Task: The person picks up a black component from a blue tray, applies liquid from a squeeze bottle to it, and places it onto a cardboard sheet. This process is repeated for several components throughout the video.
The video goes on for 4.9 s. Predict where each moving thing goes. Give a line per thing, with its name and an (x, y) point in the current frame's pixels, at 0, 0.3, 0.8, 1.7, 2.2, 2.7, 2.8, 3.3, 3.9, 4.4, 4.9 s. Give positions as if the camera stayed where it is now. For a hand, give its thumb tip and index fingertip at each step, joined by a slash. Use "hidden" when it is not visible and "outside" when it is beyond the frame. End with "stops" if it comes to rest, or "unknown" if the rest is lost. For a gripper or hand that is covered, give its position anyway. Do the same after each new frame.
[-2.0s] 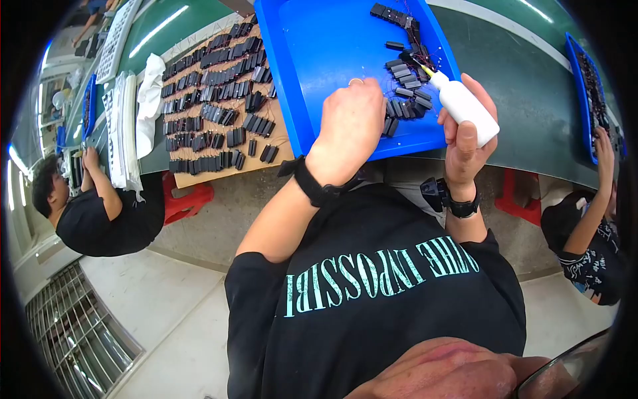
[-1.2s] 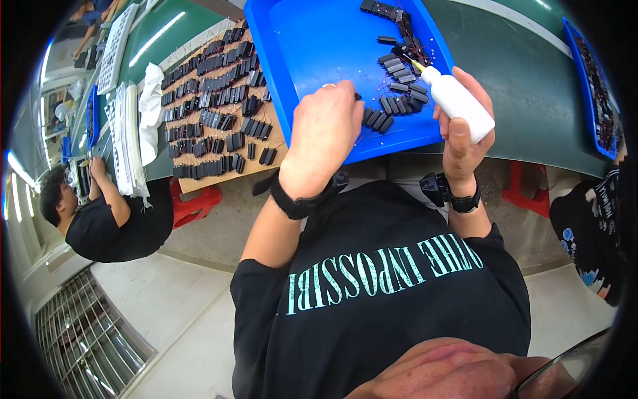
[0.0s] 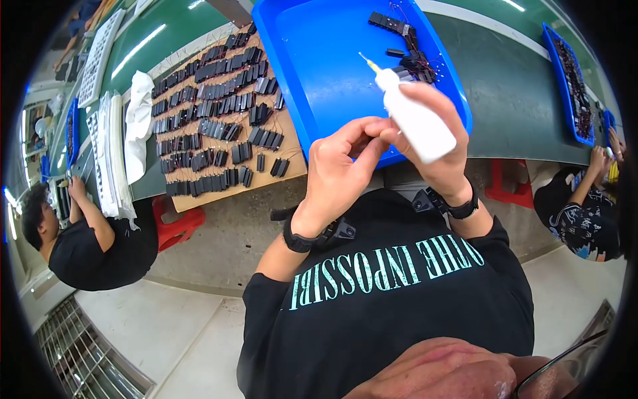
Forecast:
white squeeze bottle with yellow nozzle: (417, 120) (503, 95) (453, 136) (447, 133) (448, 131) (450, 130) (449, 131) (451, 130) (453, 128) (452, 136) (445, 133)
left hand: (383, 137)/(383, 121) (377, 127)/(376, 113) (374, 125)/(368, 112) (373, 131)/(367, 116) unknown
right hand: (390, 134)/(414, 72) (498, 109)/(498, 63) (445, 153)/(442, 103) (427, 136)/(431, 106) (433, 134)/(438, 104) (434, 129)/(440, 105) (433, 131)/(431, 107) (437, 128)/(440, 105) (440, 122)/(442, 103) (444, 143)/(440, 105) (429, 136)/(433, 103)

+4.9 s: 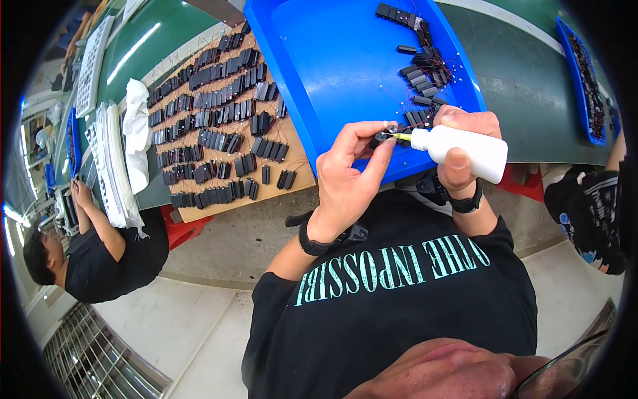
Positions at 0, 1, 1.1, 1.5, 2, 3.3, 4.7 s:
white squeeze bottle with yellow nozzle: (465, 152) (468, 151) (468, 152) (490, 155) (489, 149) (507, 149) (543, 119)
bunch of black wired components: (383, 136) (384, 136) (384, 136) (383, 142) (305, 189) (293, 159) hidden
left hand: (390, 142)/(384, 124) (391, 143)/(386, 125) (392, 143)/(386, 125) (377, 145)/(375, 127) (315, 189)/(305, 178) (313, 170)/(299, 163) (290, 170)/(286, 157)
right hand: (448, 158)/(452, 115) (455, 157)/(455, 117) (457, 158)/(456, 117) (509, 165)/(487, 119) (505, 147)/(481, 106) (519, 158)/(496, 115) (562, 128)/(540, 88)

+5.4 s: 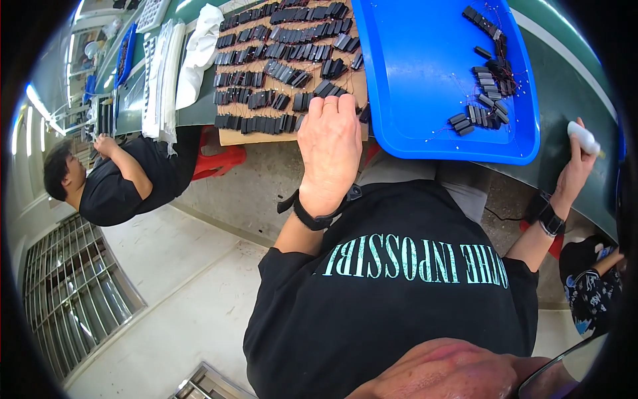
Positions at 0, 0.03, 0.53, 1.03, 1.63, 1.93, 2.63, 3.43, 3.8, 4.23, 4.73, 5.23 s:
blue plastic tray: (446, 69) (446, 69) (446, 69) (446, 69) (446, 69) (446, 69) (441, 72) (470, 63) (464, 55) stops
black wired component: hidden hidden (332, 91) (415, 133) (398, 120) (315, 101) hidden hidden hidden hidden hidden hidden
black wired component: hidden hidden hidden hidden hidden hidden (372, 114) (352, 130) (327, 100) (329, 127) (331, 124) (332, 121)
left hand: (351, 118)/(349, 105) (352, 119)/(349, 106) (335, 104)/(327, 89) (400, 140)/(375, 78) (397, 134)/(376, 81) (325, 113)/(310, 87) (358, 107)/(349, 90) (360, 136)/(346, 133) (334, 106)/(319, 103) (337, 131)/(319, 117) (341, 130)/(312, 109) (291, 120)/(284, 113)
right hand: (575, 131)/(581, 123) (574, 130)/(580, 122) (589, 182)/(600, 172) (408, 148)/(402, 116) (432, 129)/(423, 111) (489, 126)/(474, 131) (439, 159)/(433, 147) (477, 145)/(477, 142) (490, 149)/(486, 159) (485, 152)/(480, 161) (481, 149)/(479, 160) (505, 169)/(490, 152)

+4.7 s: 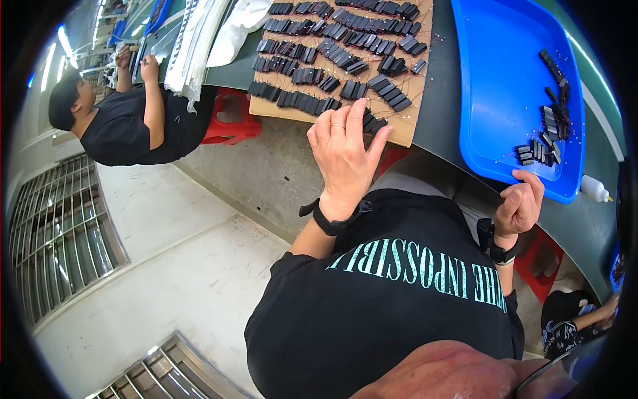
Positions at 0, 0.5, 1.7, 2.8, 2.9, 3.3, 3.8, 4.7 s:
white squeeze bottle with yellow nozzle: (593, 189) (593, 189) (587, 189) (601, 188) (576, 150) (546, 131) (574, 168) (583, 158)
left hand: (384, 130)/(362, 101) (340, 107)/(335, 97) (528, 45)/(530, 49) (485, 129)/(476, 125) (490, 128)/(479, 122) (498, 126)/(491, 113) (493, 118)/(494, 112) (516, 111)/(511, 85)
right hand: (515, 186)/(507, 195) (531, 210)/(520, 191) (582, 185)/(587, 181) (593, 187)/(588, 163) (571, 147)/(554, 124) (542, 126)/(525, 111) (564, 163)/(564, 142) (588, 170)/(580, 141)

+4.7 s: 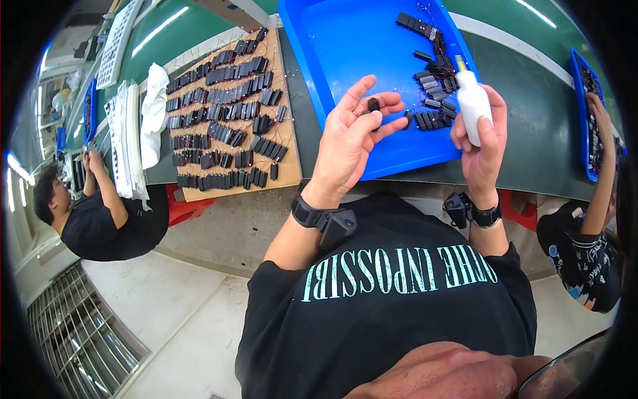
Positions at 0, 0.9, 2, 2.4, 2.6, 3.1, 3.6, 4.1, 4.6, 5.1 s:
white squeeze bottle with yellow nozzle: (474, 110) (415, 132) (429, 119) (438, 93) (448, 103) (469, 127) (478, 122) (473, 124) (473, 124) (479, 125)
small bunch of black wired components: (374, 106) hidden hidden (372, 127) (379, 106) (378, 110) (371, 107) (377, 109) (379, 113) (374, 106)
left hand: (382, 107)/(377, 80) (389, 138)/(389, 140) (399, 143)/(395, 143) (386, 131)/(389, 127) (390, 109)/(394, 99) (395, 110)/(396, 93) (387, 110)/(390, 95) (388, 113)/(390, 95) (390, 116)/(391, 98) (372, 101)/(380, 93)
right hand: (490, 115)/(475, 89) (405, 131)/(388, 122) (420, 117)/(408, 109) (441, 93)/(429, 76) (516, 123)/(497, 80) (480, 134)/(465, 96) (485, 125)/(471, 94) (475, 128)/(468, 98) (475, 130)/(469, 101) (489, 125)/(475, 96)

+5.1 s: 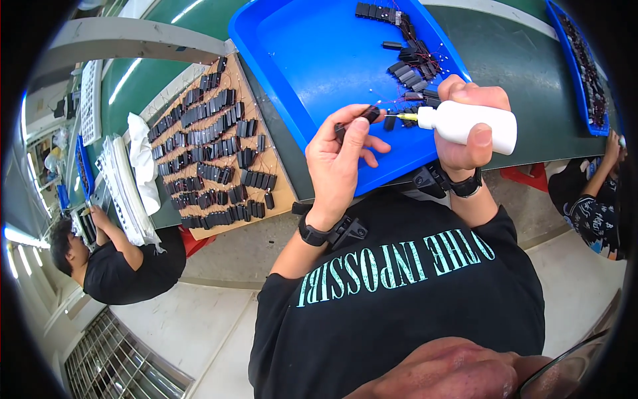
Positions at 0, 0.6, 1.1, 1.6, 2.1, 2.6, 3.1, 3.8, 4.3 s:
white squeeze bottle with yellow nozzle: (474, 127) (453, 140) (439, 129) (446, 123) (502, 94) (461, 130) (457, 128) stops
small bunch of black wired components: (358, 123) (352, 121) (366, 132) (370, 136) (374, 139) (358, 128) (359, 129) (359, 130) hidden
left hand: (354, 119)/(361, 106) (365, 122)/(361, 113) (366, 131)/(361, 118) (364, 136)/(364, 122) (384, 140)/(378, 128) (363, 125)/(369, 119) stops
right hand: (484, 128)/(464, 92) (462, 137)/(423, 135) (454, 101)/(409, 121) (467, 83)/(428, 116) (523, 58)/(476, 78) (461, 135)/(454, 96) (448, 129)/(447, 95) (448, 123)/(444, 95) (452, 121)/(446, 95)

